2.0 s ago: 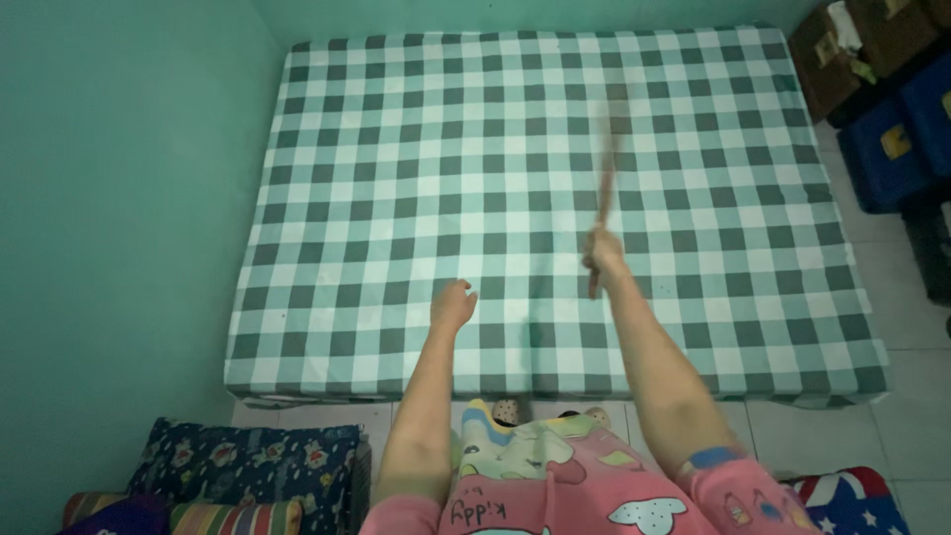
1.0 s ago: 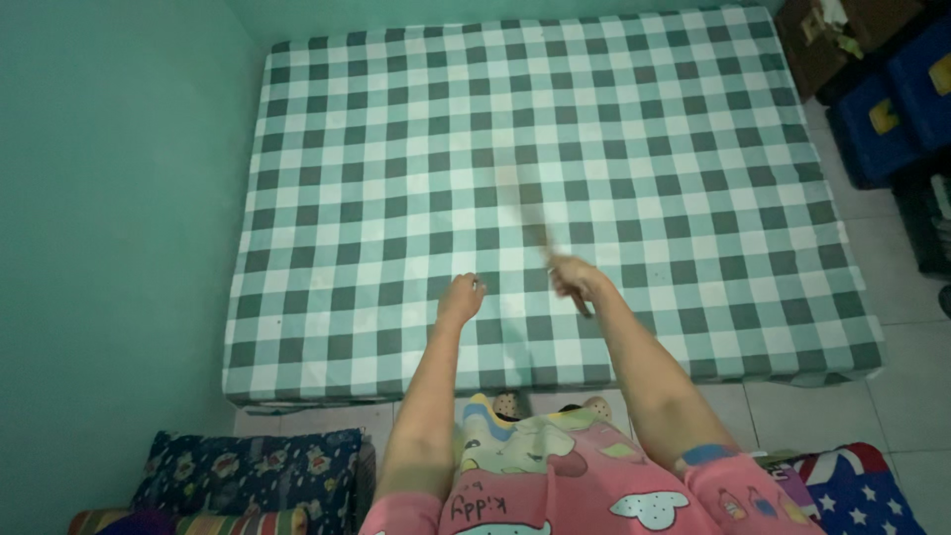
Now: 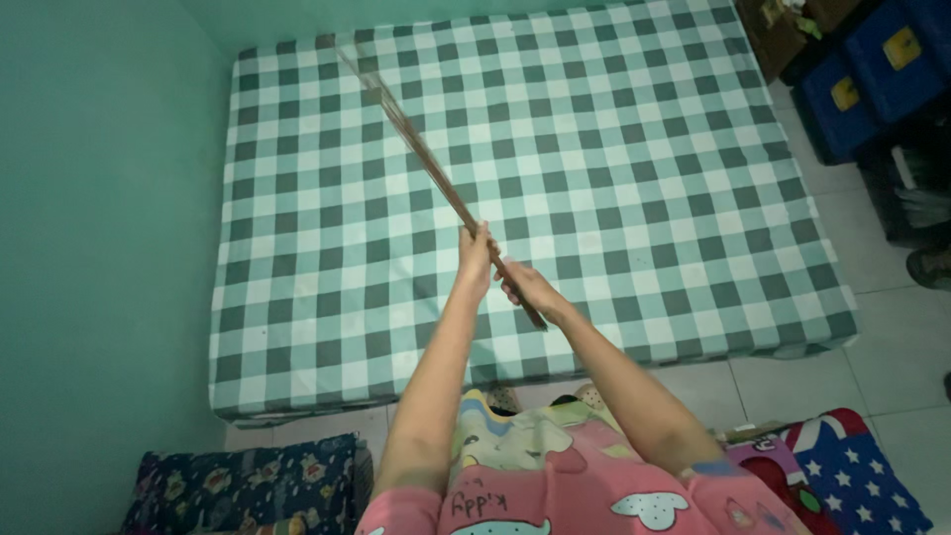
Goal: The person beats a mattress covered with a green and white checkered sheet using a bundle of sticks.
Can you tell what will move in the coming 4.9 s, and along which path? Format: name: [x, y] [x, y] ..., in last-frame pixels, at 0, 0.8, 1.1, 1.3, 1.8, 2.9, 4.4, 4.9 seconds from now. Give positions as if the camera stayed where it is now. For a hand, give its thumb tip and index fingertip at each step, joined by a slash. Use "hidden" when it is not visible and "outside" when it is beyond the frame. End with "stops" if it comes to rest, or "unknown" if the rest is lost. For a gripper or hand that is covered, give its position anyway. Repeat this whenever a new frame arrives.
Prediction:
bundle of thin brown sticks: [443, 184] [463, 142] [475, 144] [594, 99] [570, 141] [590, 160] [527, 134] [600, 193]
left hand: [483, 220]/[486, 226] [503, 200]/[513, 214] [509, 207]/[524, 205] [522, 220]/[509, 200] [495, 235]/[488, 230] [505, 246]/[500, 246] [520, 239]/[517, 242] [564, 262]/[560, 262]
right hand: [508, 260]/[498, 281] [567, 244]/[521, 242] [526, 243]/[521, 249] [590, 180]/[586, 183] [572, 233]/[575, 241] [586, 235]/[586, 251] [577, 263]/[572, 269] [604, 278]/[596, 282]

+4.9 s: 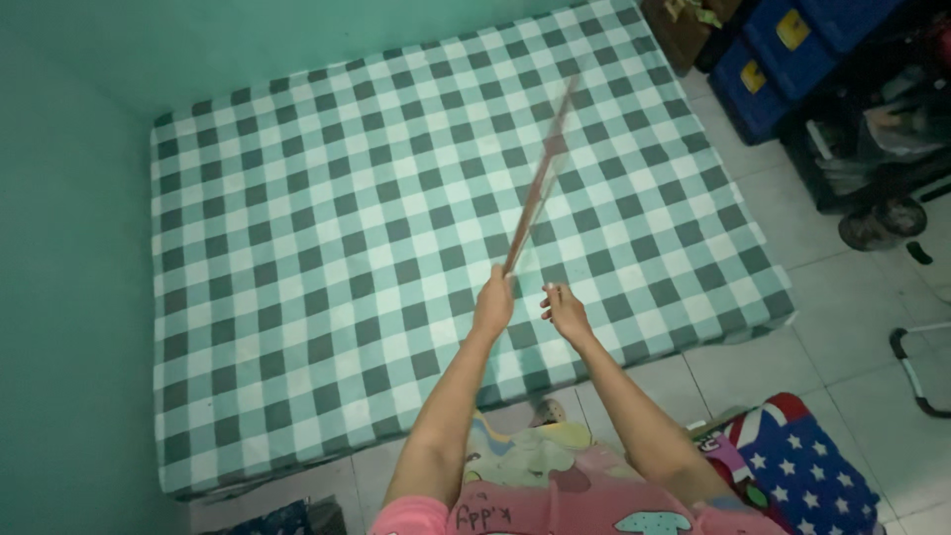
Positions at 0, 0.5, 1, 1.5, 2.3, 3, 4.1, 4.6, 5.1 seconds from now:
bundle of thin brown sticks: [532, 205] [581, 223] [587, 234] [515, 211] [438, 166] [409, 247] [324, 288] [311, 304] [308, 297]
left hand: [509, 277]/[505, 277] [543, 282]/[538, 281] [548, 282]/[541, 281] [509, 267]/[504, 271] [445, 268]/[441, 270] [414, 288]/[414, 293] [345, 317]/[344, 319] [332, 324]/[331, 323] [323, 335]/[320, 334]
right hand: [550, 286]/[544, 291] [581, 305]/[574, 310] [586, 305]/[578, 312] [572, 296]/[565, 302] [537, 267]/[534, 271] [493, 252]/[497, 253] [443, 259]/[448, 260] [430, 266]/[435, 266] [419, 268]/[426, 269]

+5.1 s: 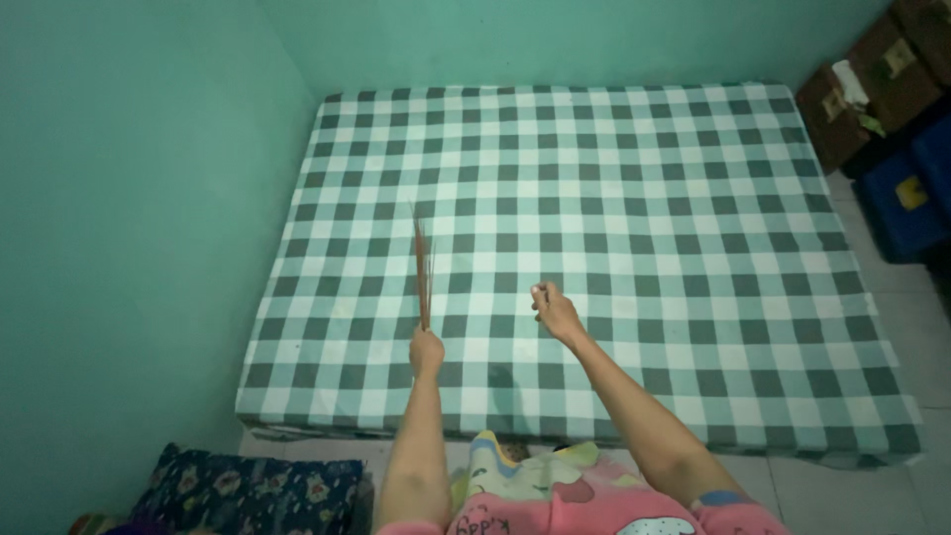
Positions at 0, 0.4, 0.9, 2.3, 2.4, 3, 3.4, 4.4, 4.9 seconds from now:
bundle of thin brown sticks: [423, 285] [430, 194] [440, 204] [482, 211] [484, 271] [389, 290] [365, 307] [412, 277] [427, 254]
left hand: [427, 323]/[423, 322] [443, 304]/[439, 300] [458, 307]/[455, 306] [483, 307]/[481, 297] [461, 318]/[460, 310] [369, 337]/[373, 335] [336, 353]/[344, 352] [337, 373]/[347, 370] [353, 353]/[361, 352]
right hand: [534, 289]/[536, 291] [536, 293]/[539, 293] [543, 290]/[545, 291] [525, 286]/[530, 283] [516, 300]/[523, 298] [427, 318]/[437, 320] [388, 323]/[398, 323] [425, 286]/[437, 289] [449, 279]/[459, 279]

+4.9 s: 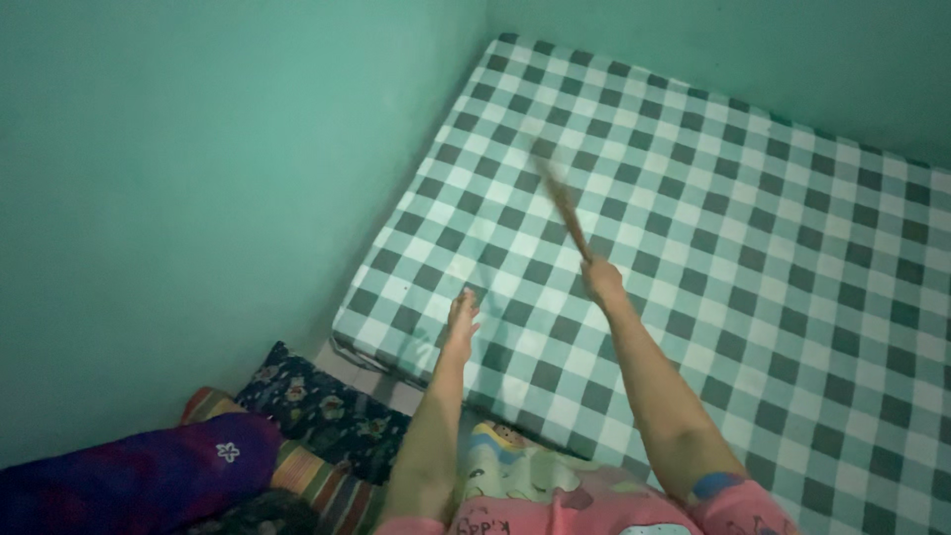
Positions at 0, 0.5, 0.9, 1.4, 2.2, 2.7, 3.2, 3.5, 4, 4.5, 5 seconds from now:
bundle of thin brown sticks: [571, 220] [608, 227] [686, 182] [746, 185] [759, 284] [800, 321] [816, 355] [929, 298] outside [884, 302] [873, 291]
left hand: [469, 289]/[470, 291] [495, 289]/[495, 291] [521, 291]/[519, 293] [571, 291]/[567, 294] [635, 299]/[629, 302] [681, 320]/[679, 325] [686, 337]/[681, 341] [692, 342]/[688, 347] [694, 347]/[690, 354] [685, 349]/[677, 350] [676, 343]/[670, 348]
right hand: [585, 252]/[592, 255] [618, 267]/[624, 273] [667, 269]/[669, 275] [724, 286]/[727, 288] [754, 347]/[758, 354] [789, 379]/[794, 385] [815, 405]/[816, 417] [863, 389]/[863, 400] [896, 402]/[895, 402] [832, 401]/[832, 407] [821, 399]/[825, 403]

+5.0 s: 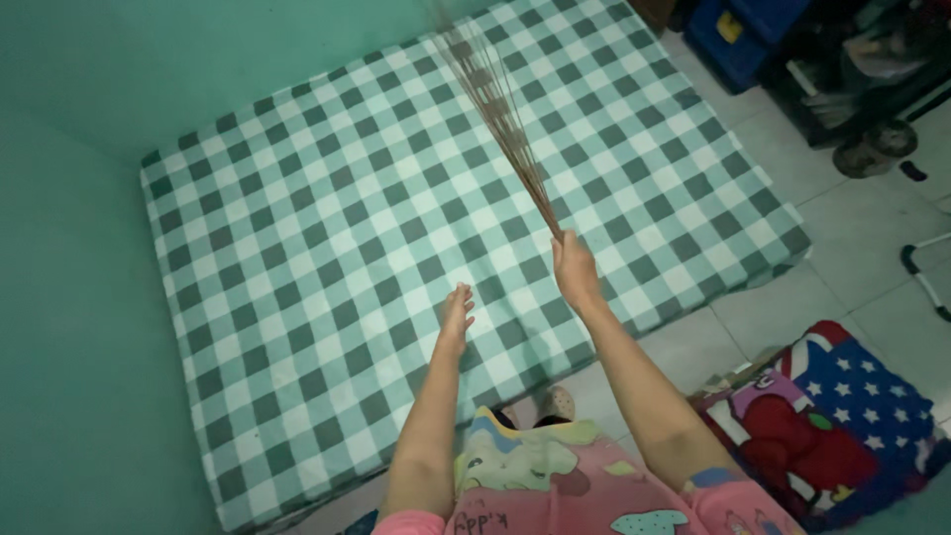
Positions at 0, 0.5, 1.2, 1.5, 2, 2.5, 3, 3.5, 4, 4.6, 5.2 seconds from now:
bundle of thin brown sticks: [514, 146] [521, 158] [505, 174] [516, 144] [615, 164] [614, 142] [668, 88] [708, 105] [705, 156] [692, 128] [684, 130]
left hand: [461, 283]/[469, 286] [457, 283]/[465, 286] [470, 275]/[477, 278] [477, 266]/[485, 270] [504, 244]/[512, 249] [523, 231]/[529, 235] [520, 231]/[524, 234] [521, 229]/[526, 234] [526, 226]/[531, 231] [520, 227]/[526, 231] [509, 232]/[514, 234]
right hand: [553, 242]/[561, 241] [557, 249]/[564, 247] [556, 261]/[564, 262] [563, 248]/[572, 248] [636, 236]/[644, 239] [633, 207]/[642, 209] [676, 158]/[682, 164] [697, 172]/[700, 178] [686, 204]/[689, 213] [677, 190]/[682, 193] [671, 191]/[678, 194]

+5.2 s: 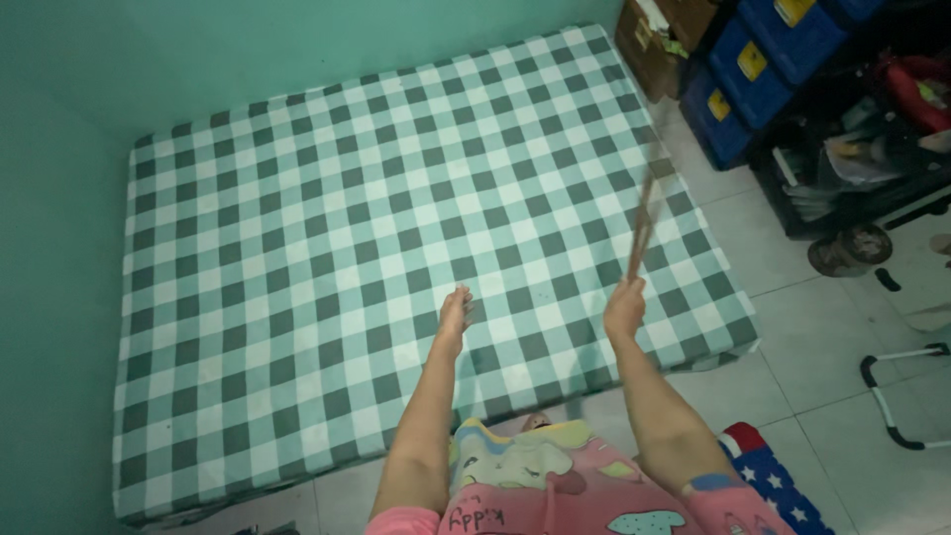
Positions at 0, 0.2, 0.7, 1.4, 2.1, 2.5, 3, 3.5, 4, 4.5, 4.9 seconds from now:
bundle of thin brown sticks: [643, 220] [584, 204] [543, 193] [540, 190] [425, 170] [376, 218] [353, 231] [339, 222] [338, 223] [320, 225] [320, 231]
single thin brown stick: hidden hidden hidden hidden hidden [325, 222] [295, 248] [321, 223] [352, 195] [389, 162] [390, 170]
left hand: [460, 286]/[468, 288] [452, 287]/[461, 288] [416, 289]/[427, 290] [372, 302]/[384, 302] [345, 335]/[357, 332] [361, 312]/[372, 304] [324, 253]/[333, 257] [361, 239]/[372, 242] [357, 239]/[368, 243] [344, 249]/[312, 216] [337, 251]/[283, 238]
right hand: [623, 276]/[630, 279] [596, 274]/[603, 274] [558, 271]/[564, 274] [519, 256]/[527, 257] [438, 243]/[441, 249] [410, 263]/[412, 281] [409, 277]/[391, 289] [395, 263]/[372, 286] [373, 272]/[377, 274] [374, 249]/[373, 245] [362, 271]/[364, 269]

